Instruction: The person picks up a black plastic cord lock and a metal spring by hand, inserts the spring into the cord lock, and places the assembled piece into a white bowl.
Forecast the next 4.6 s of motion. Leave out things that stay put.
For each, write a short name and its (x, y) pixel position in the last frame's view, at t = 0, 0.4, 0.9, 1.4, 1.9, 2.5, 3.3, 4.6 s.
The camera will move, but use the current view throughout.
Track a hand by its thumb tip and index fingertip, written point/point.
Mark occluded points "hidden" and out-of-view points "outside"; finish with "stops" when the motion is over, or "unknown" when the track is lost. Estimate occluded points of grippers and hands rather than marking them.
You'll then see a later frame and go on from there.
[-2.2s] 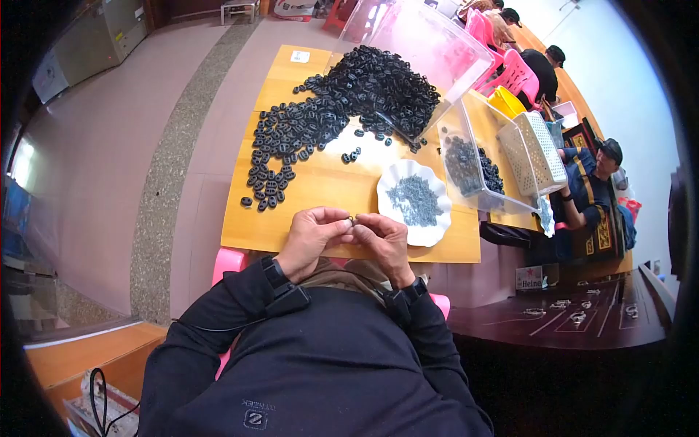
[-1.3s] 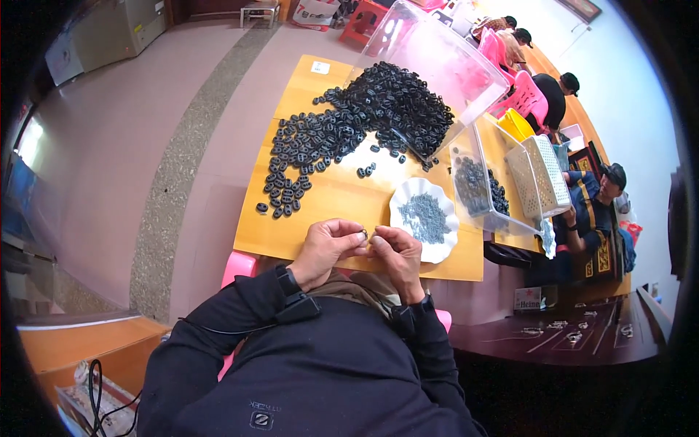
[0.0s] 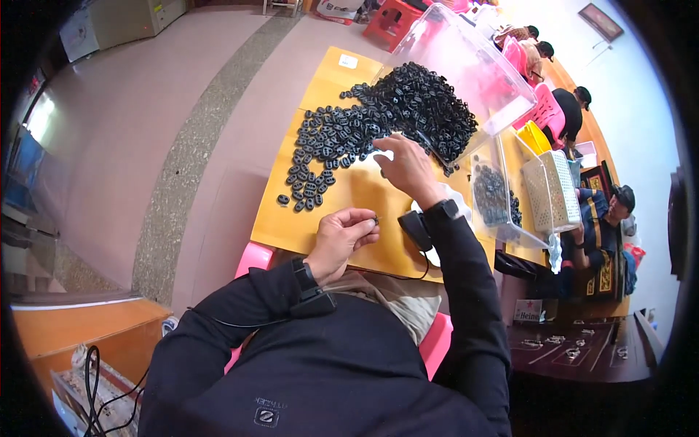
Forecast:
black oval cord lock body: hidden (367, 158) (367, 158) (370, 159) (389, 164) (383, 221) stops
right hand: (379, 157)/(377, 144) (376, 154)/(377, 148) (385, 159)/(384, 153) (374, 164)/(376, 158) (395, 168)/(392, 162) (392, 223)/(386, 215) (380, 234)/(377, 224) (382, 235)/(381, 218)

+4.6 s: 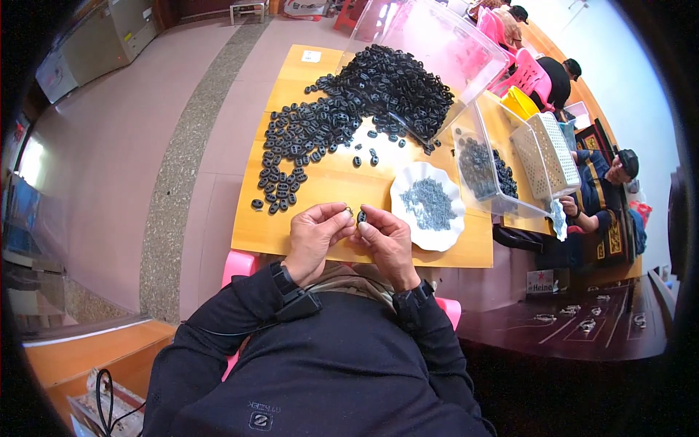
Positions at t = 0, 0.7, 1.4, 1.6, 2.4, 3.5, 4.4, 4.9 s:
small black cord lock plunger with spring: (349, 211) (354, 214) (355, 217) (356, 217) (363, 222) hidden hidden hidden
left hand: (344, 214)/(345, 207) (348, 215)/(349, 209) (350, 218)/(352, 212) (351, 219)/(353, 214) (360, 228)/(362, 222) (355, 221)/(357, 222) (362, 223)/(365, 223) (362, 223)/(365, 224)
right hand: (363, 226)/(361, 209) (368, 222)/(366, 206) (367, 224)/(363, 207) (367, 224)/(362, 207) (370, 234)/(364, 218) (514, 172)/(516, 164) (375, 154)/(381, 150) (375, 152)/(375, 151)

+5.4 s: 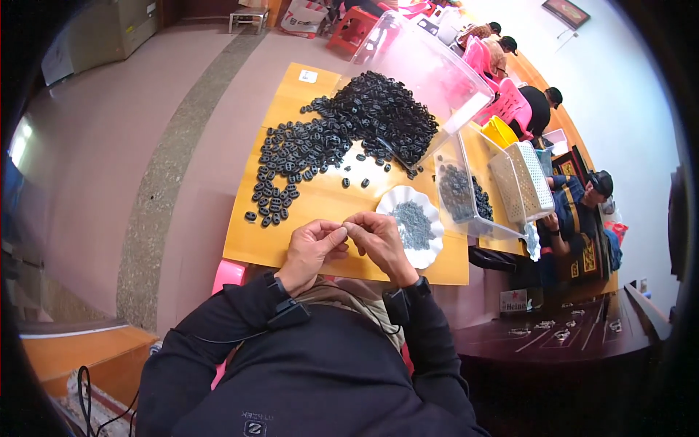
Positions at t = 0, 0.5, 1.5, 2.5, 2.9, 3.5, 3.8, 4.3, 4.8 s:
right hand: (348, 225)/(346, 229) (400, 236)/(401, 226) (402, 235)/(402, 235) (404, 233)/(404, 231) (404, 234)/(404, 230) (405, 236)/(404, 230) (406, 236)/(405, 231) (407, 237)/(407, 233) (398, 235)/(398, 235)

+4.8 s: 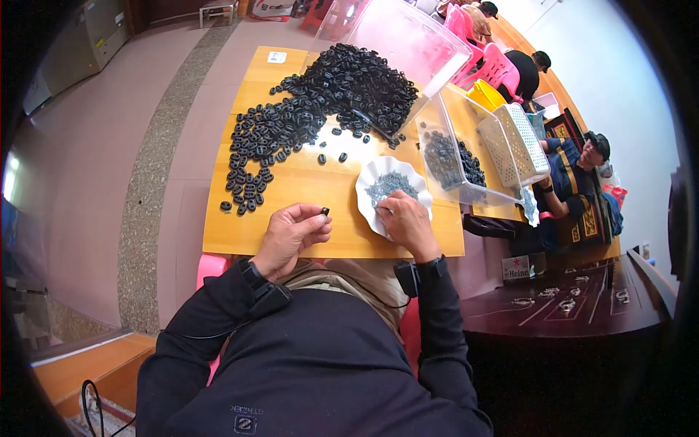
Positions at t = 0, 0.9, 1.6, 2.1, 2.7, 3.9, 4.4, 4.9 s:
small black cord lock plunger: (324, 211) (325, 213) (323, 212) (325, 212) (325, 213) (325, 219) (334, 225) (333, 224)
left hand: (321, 216)/(324, 212) (323, 218)/(325, 213) (323, 217)/(324, 213) (323, 218)/(324, 213) (323, 219)/(325, 214) (324, 223)/(322, 223) (330, 230)/(327, 229) (331, 231)/(326, 229)
right hand: (383, 208)/(383, 208) (381, 208)/(380, 206) (393, 211)/(392, 201) (389, 209)/(387, 207) (395, 201)/(396, 197) (389, 201)/(391, 194) (390, 202)/(392, 194) (397, 195)/(397, 190)

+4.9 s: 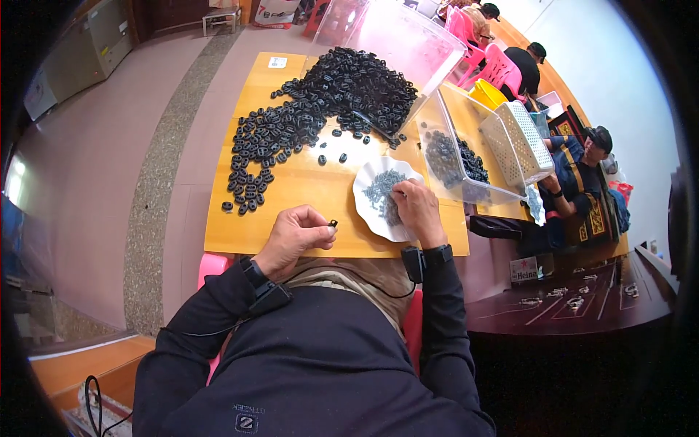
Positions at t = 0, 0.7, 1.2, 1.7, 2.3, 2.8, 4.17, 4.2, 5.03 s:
small metal spring: hidden (391, 196) (355, 210) (344, 218) (339, 224) (339, 220) (339, 224) (339, 224) (341, 230)
right hand: (398, 194)/(398, 190) (393, 198)/(395, 197) (362, 216)/(359, 211) (350, 221)/(348, 217) (340, 229)/(343, 222) (346, 221)/(347, 215) (345, 223)/(346, 218) (345, 223)/(346, 218) (346, 230)/(348, 225)

